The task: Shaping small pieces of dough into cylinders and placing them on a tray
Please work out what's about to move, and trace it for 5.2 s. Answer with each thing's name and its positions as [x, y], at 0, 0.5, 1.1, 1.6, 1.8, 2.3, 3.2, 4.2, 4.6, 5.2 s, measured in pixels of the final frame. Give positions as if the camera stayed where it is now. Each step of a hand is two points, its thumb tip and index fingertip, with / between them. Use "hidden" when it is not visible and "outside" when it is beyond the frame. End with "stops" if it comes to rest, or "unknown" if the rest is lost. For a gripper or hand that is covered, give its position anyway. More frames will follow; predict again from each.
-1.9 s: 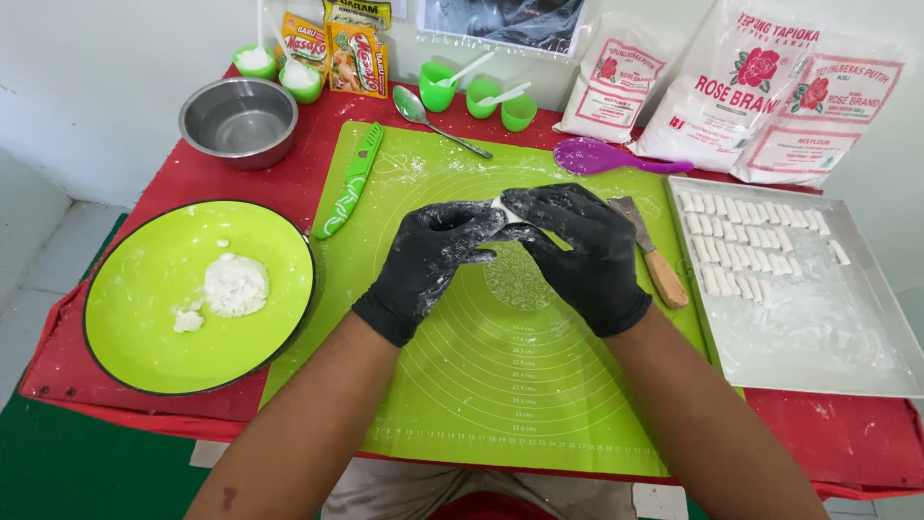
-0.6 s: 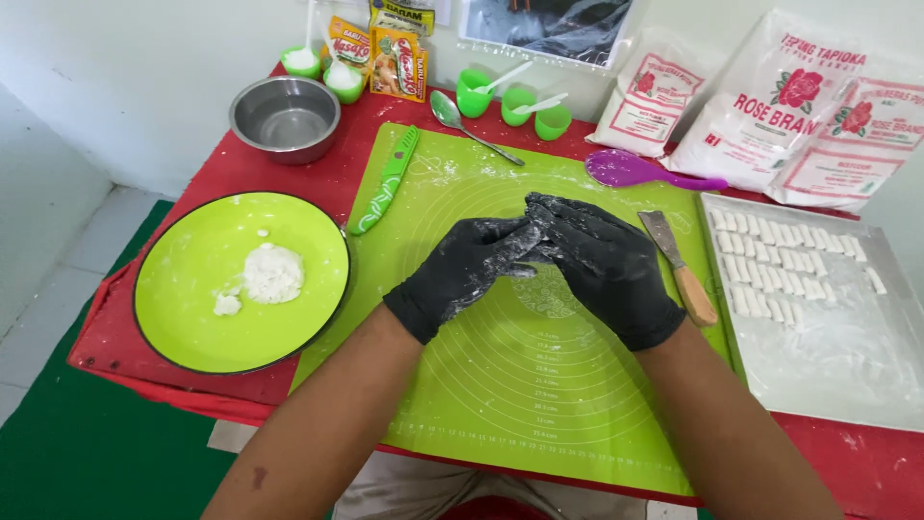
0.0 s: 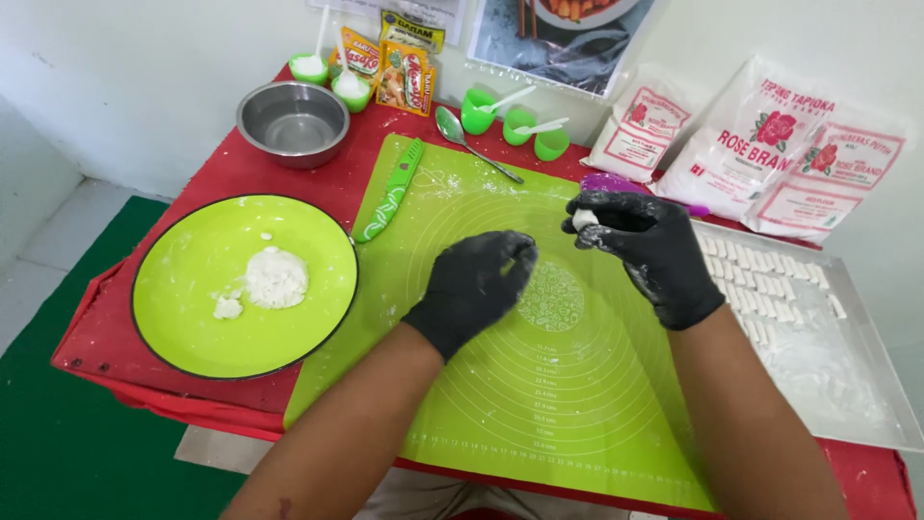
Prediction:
small white dough piece: [585, 220] [544, 266] [538, 289] [545, 292] [545, 292] [538, 280] [560, 305] [574, 317] [580, 321] [507, 246]
left hand: [535, 255]/[535, 247] [519, 246]/[518, 238] [521, 296]/[523, 278] [519, 314]/[515, 270] [519, 335]/[515, 263] [516, 336]/[512, 259] [532, 390]/[484, 283] [531, 392]/[474, 283] stops
right hand: [577, 238]/[585, 200] [548, 280]/[540, 255] [547, 296]/[539, 279] [577, 345]/[559, 322] [569, 328]/[560, 284] [542, 304]/[528, 264] [587, 356]/[585, 293] [519, 327]/[504, 259] [611, 363]/[606, 307] [447, 169]/[429, 127]

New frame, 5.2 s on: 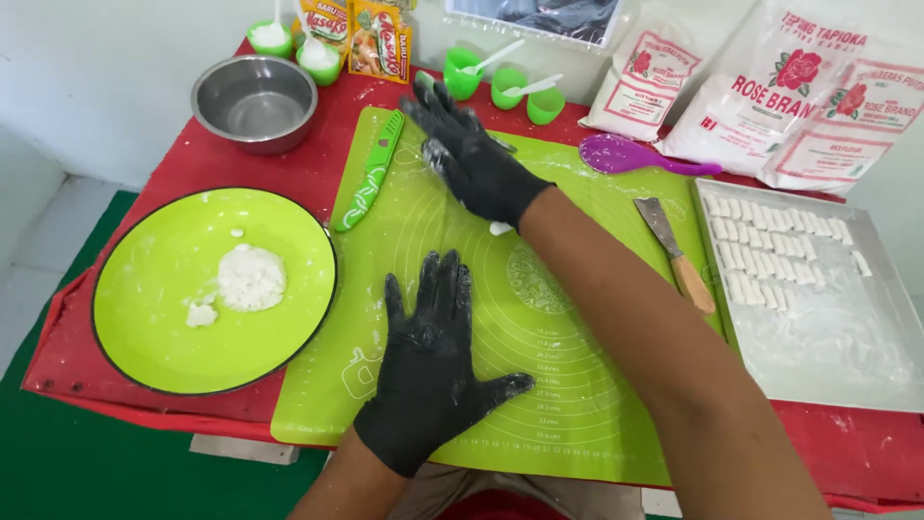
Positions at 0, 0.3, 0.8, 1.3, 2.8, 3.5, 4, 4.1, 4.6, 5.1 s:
small white dough piece: [500, 227] [524, 255] [571, 310] [492, 227] [492, 221] [562, 292] [500, 232] [489, 222] [517, 256] [551, 297]
right hand: [428, 146]/[405, 98] [489, 275]/[473, 212] [588, 371]/[586, 289] [431, 159]/[408, 113] [421, 132]/[405, 77] [615, 365]/[603, 295] [435, 185]/[410, 140] [438, 182]/[394, 110] [524, 326]/[504, 252] [553, 342]/[549, 263]

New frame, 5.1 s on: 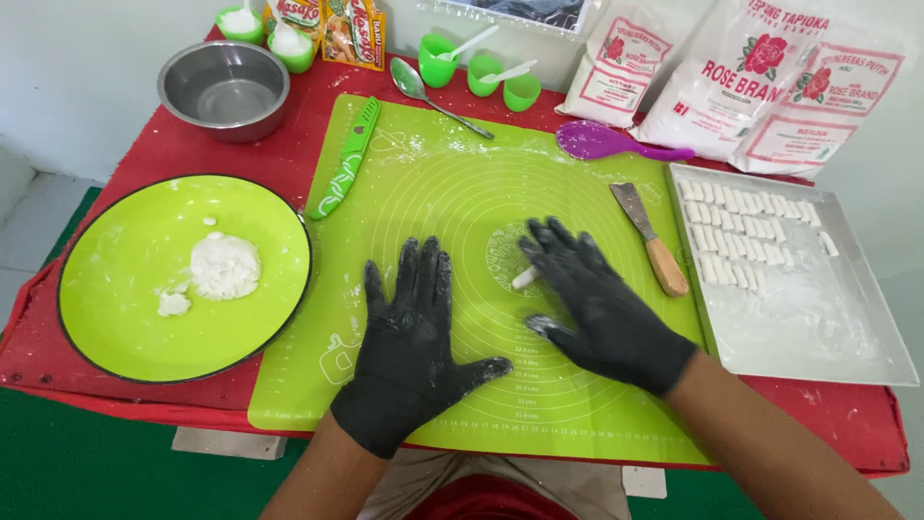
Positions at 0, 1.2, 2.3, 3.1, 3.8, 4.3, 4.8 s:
small white dough piece: [525, 277] [486, 223] [486, 228] [502, 214] [519, 201] [511, 214] [529, 200]
left hand: [509, 365]/[445, 257] [463, 263]/[472, 211] [469, 233]/[471, 225] [451, 223]/[448, 224] [502, 238]/[503, 183] [506, 235]/[498, 180] [509, 242]/[494, 186]
right hand: [530, 322]/[523, 244] [508, 214]/[501, 204] [494, 237]/[487, 211] [481, 250]/[464, 238] [523, 210]/[512, 176] [501, 237]/[494, 189] [531, 215]/[518, 184]

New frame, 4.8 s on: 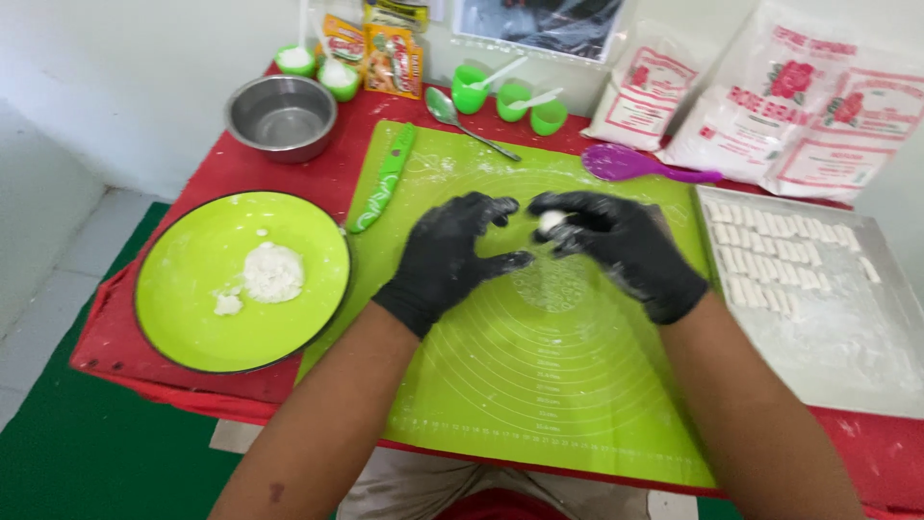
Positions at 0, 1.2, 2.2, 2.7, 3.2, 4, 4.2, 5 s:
small white dough piece: [550, 221] [297, 112] [476, 128] hidden hidden [524, 233] [530, 230] [554, 214]
left hand: [530, 260]/[516, 207] [518, 294]/[506, 226] [519, 267]/[510, 221] [475, 175]/[511, 149] [550, 153]/[594, 144] [484, 150]/[517, 125] [521, 160]/[561, 140] [512, 146]/[529, 126]
right hand: [551, 234]/[540, 206] [298, 110]/[283, 108] [469, 113]/[447, 116] [525, 222]/[496, 200] [552, 164]/[566, 111] [522, 247]/[525, 211] [511, 246]/[508, 199] [540, 228]/[547, 193]

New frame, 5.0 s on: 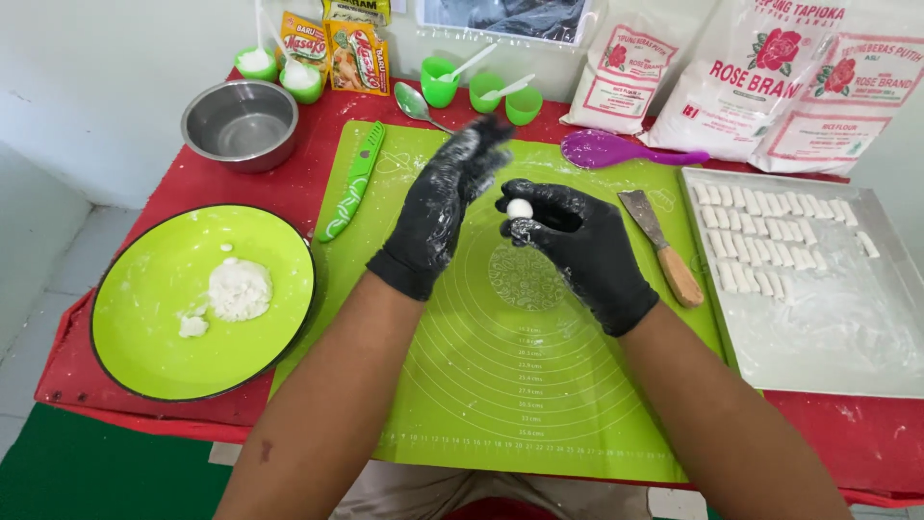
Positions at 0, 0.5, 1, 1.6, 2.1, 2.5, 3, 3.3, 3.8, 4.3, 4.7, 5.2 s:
small white dough piece: [520, 209] [531, 212] hidden hidden hidden [517, 216] [510, 264] [508, 269] [506, 275] [556, 312] stops
left hand: [475, 139]/[494, 116] [541, 233]/[542, 200] [541, 238]/[541, 206] [463, 141]/[510, 124] [412, 148]/[431, 111] [398, 138]/[407, 98] [374, 96]/[373, 34] [540, 234]/[522, 168] [492, 371]/[447, 280] [494, 373]/[443, 278] stops
right hand: [506, 225]/[513, 187] [513, 221]/[528, 194] [516, 226]/[527, 211] [496, 238]/[490, 196] [463, 248]/[451, 207] [504, 230]/[503, 195] [516, 272]/[502, 224] [558, 271]/[529, 230] [512, 318]/[494, 247] [566, 365]/[554, 293] [426, 232]/[399, 182] [473, 294]/[450, 230]

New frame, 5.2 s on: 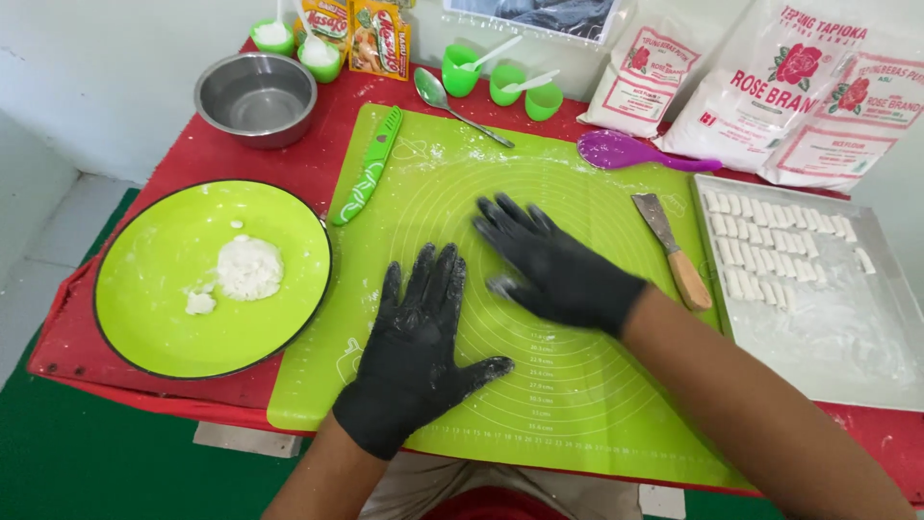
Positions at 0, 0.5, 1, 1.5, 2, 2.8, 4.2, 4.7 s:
small white dough piece: [577, 300] [577, 297] [577, 297] [577, 297] [577, 297] [490, 236] [485, 224] [542, 277]
left hand: [510, 364]/[461, 266] [511, 365]/[463, 264] [510, 363]/[461, 266] [510, 364]/[460, 267] [511, 365]/[463, 265] [512, 366]/[444, 255] stops
right hand: [493, 284]/[474, 218] [610, 360]/[599, 295] [421, 192]/[397, 145] [496, 283]/[477, 217] [603, 365]/[593, 294] [426, 171]/[411, 110] [410, 154]/[388, 105] [575, 362]/[552, 295]

